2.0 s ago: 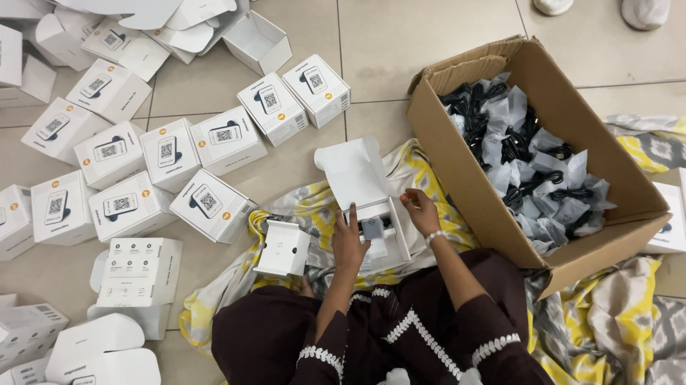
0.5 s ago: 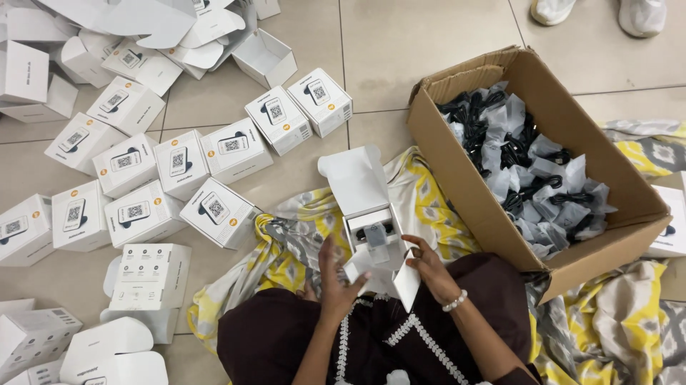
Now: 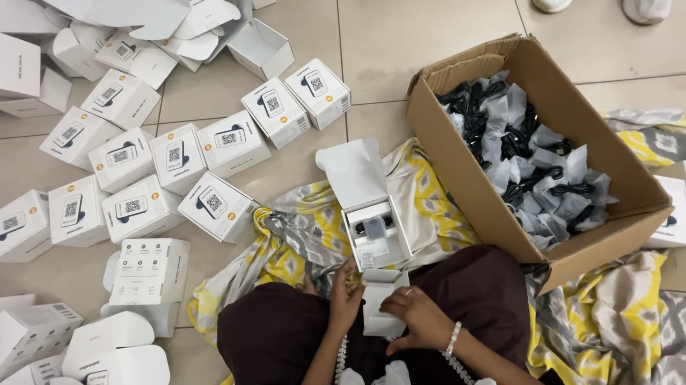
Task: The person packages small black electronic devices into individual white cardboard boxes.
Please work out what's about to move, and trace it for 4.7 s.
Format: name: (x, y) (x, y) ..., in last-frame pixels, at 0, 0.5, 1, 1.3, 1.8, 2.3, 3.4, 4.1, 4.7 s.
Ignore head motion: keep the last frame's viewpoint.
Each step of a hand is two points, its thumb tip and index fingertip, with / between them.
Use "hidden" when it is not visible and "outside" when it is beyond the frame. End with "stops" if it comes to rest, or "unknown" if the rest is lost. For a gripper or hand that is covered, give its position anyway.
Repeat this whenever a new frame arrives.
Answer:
white folded cardboard insert: (384, 304) (395, 259) (378, 235) (377, 227) (376, 221) (374, 223) (372, 227) stops
left hand: (363, 281)/(352, 260) (348, 271)/(341, 234) (355, 238)/(348, 227) (353, 226)/(344, 220) (361, 260)/(342, 206) (353, 245)/(341, 209) (356, 253)/(343, 210) (359, 238)/(339, 208) (365, 247)/(340, 211)
right hand: (386, 341)/(383, 307) (431, 251)/(422, 231) (411, 233)/(407, 223) (406, 216)/(402, 215) (400, 236)/(403, 205) (404, 237)/(401, 197) (402, 240)/(391, 198) (399, 241)/(384, 199) (387, 242)/(382, 195)

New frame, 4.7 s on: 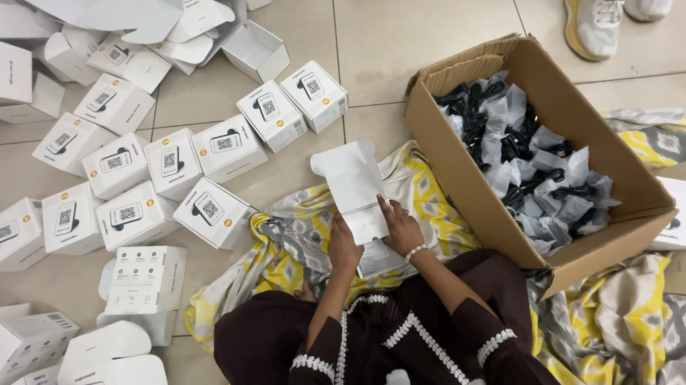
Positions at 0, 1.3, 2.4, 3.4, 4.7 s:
left hand: (364, 246)/(337, 210) (349, 220)/(337, 198) (366, 242)/(357, 232) (368, 285)/(340, 236) (344, 221)/(339, 205)
right hand: (385, 241)/(379, 194) (391, 192)/(397, 181) (408, 237)/(404, 229) (411, 263)/(406, 223) (405, 223)/(426, 182)

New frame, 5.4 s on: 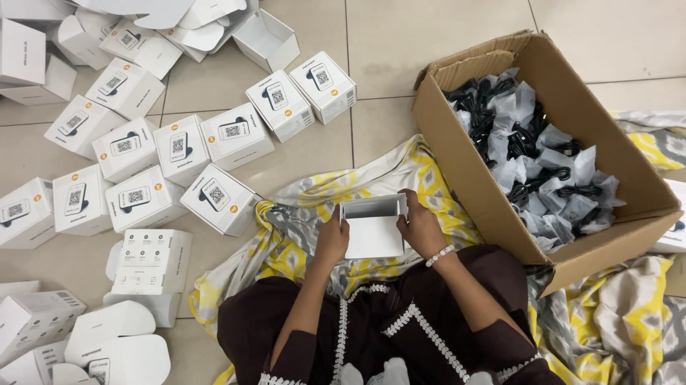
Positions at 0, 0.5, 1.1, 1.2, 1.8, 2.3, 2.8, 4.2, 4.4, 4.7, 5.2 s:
white product box with QR print: (373, 227) (372, 227) (372, 228) (372, 228) (371, 231) (373, 239) (370, 244) (499, 274) (618, 338) (608, 369) outside
left hand: (345, 221)/(337, 204) (345, 222)/(336, 204) (351, 229)/(341, 210) (351, 227)/(343, 218) (342, 234)/(341, 233) (343, 237)/(342, 230) (350, 265)/(340, 199) (328, 239)/(304, 213) (249, 191)/(192, 209) (257, 193)/(201, 212) (241, 170)/(206, 187)
right hand: (401, 216)/(403, 190) (401, 218)/(402, 194) (399, 219)/(401, 196) (399, 220)/(401, 195) (402, 238)/(396, 200) (398, 248)/(403, 212) (394, 252)/(400, 214) (559, 304)/(529, 289) outside/(654, 343) outside outside

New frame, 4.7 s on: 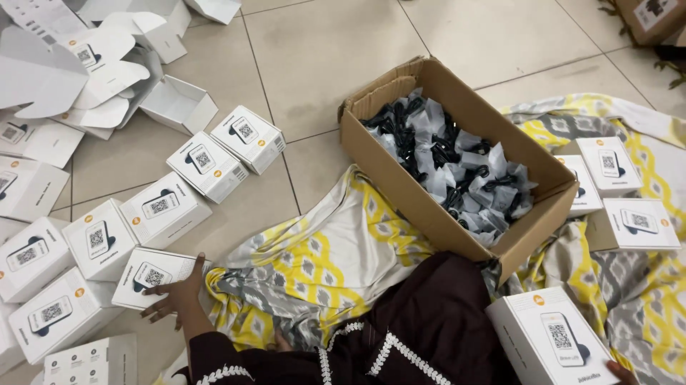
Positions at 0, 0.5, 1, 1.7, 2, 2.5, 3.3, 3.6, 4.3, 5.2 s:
white product box with QR print: (552, 342) (668, 253) outside outside outside outside outside outside hidden hidden
white product box with QR print: (159, 280) (156, 273) (161, 280) (318, 235) (335, 255) (334, 261) (333, 270) (330, 266) (335, 252) (332, 261)
left hand: (201, 258)/(139, 294) (177, 238)/(139, 266) (186, 248)/(127, 283) (350, 255)/(295, 228) (365, 274)/(318, 247) (336, 298)/(339, 235) (336, 280)/(315, 234) (329, 275)/(301, 230) (340, 275)/(295, 237) (316, 255)/(295, 248)
right hand: (674, 298)/(621, 273) outside/(671, 284) (598, 269)/(589, 264) (581, 190)/(576, 186) (541, 170)/(541, 166) (574, 217)/(574, 212) (355, 299)/(348, 256) (349, 289)/(366, 260) (352, 264)/(356, 264) (364, 259)/(360, 259)

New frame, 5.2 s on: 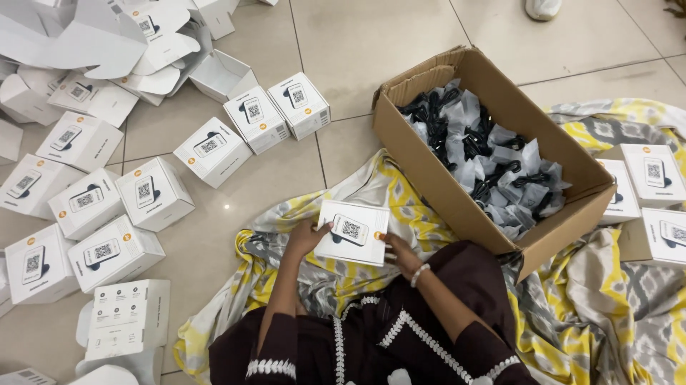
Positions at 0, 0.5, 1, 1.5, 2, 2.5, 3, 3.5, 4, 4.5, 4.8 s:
white product box with QR print: (352, 232) (362, 256) (364, 244) (351, 237) (357, 242) (355, 236) (343, 229) (348, 228) (356, 230) (359, 223) (356, 229)
white folded cardboard insert: hidden hidden hidden hidden hidden hidden (349, 222) (340, 205) (298, 276) stops
left hand: (336, 227)/(316, 220) (375, 284)/(387, 284) (348, 260)/(346, 260) (346, 255)/(340, 261) (339, 251)/(329, 259) (351, 263)/(320, 221) (322, 235)/(300, 210) (312, 208)/(312, 199) (323, 208)/(312, 192) (362, 252)/(343, 215) (344, 244)/(334, 217)
right hand: (383, 234)/(379, 236) (350, 220)/(350, 214) (382, 239)/(390, 239) (383, 248)/(382, 253) (393, 254)/(392, 253) (380, 213)/(370, 213) (365, 237)/(366, 208) (370, 227)/(367, 215) (306, 285)/(302, 275) (371, 275)/(370, 269) (393, 250)/(392, 230)

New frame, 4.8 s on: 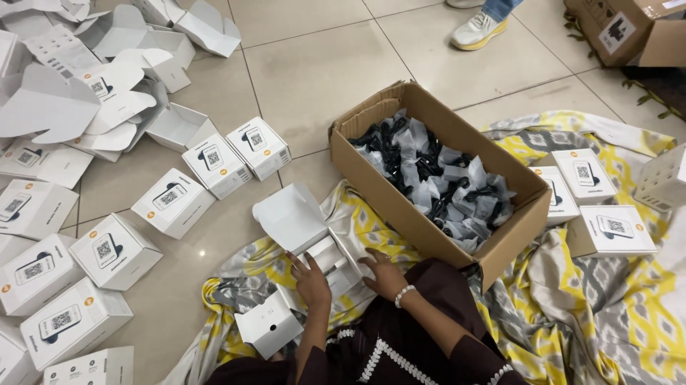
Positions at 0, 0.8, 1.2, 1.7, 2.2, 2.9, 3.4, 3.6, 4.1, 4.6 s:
coiled black cable: hidden hidden hidden hidden hidden (394, 218) (311, 255) (314, 257) stops
left hand: (317, 279)/(304, 253) (319, 274)/(295, 257) (316, 276)/(295, 259) (315, 277)/(305, 273) (315, 275)/(303, 271) (320, 271)/(297, 256) (320, 274)/(295, 258) (321, 273)/(297, 258) (314, 276)/(288, 260) (312, 276)/(285, 260)
right hand: (364, 278)/(360, 259) (395, 243)/(394, 235) (335, 276)/(334, 274) (433, 194)/(430, 188) (437, 200)/(428, 194) (394, 207)/(393, 202) (318, 260)/(311, 257) (323, 260)/(321, 258) (445, 188)/(444, 184) (412, 201)/(428, 194)

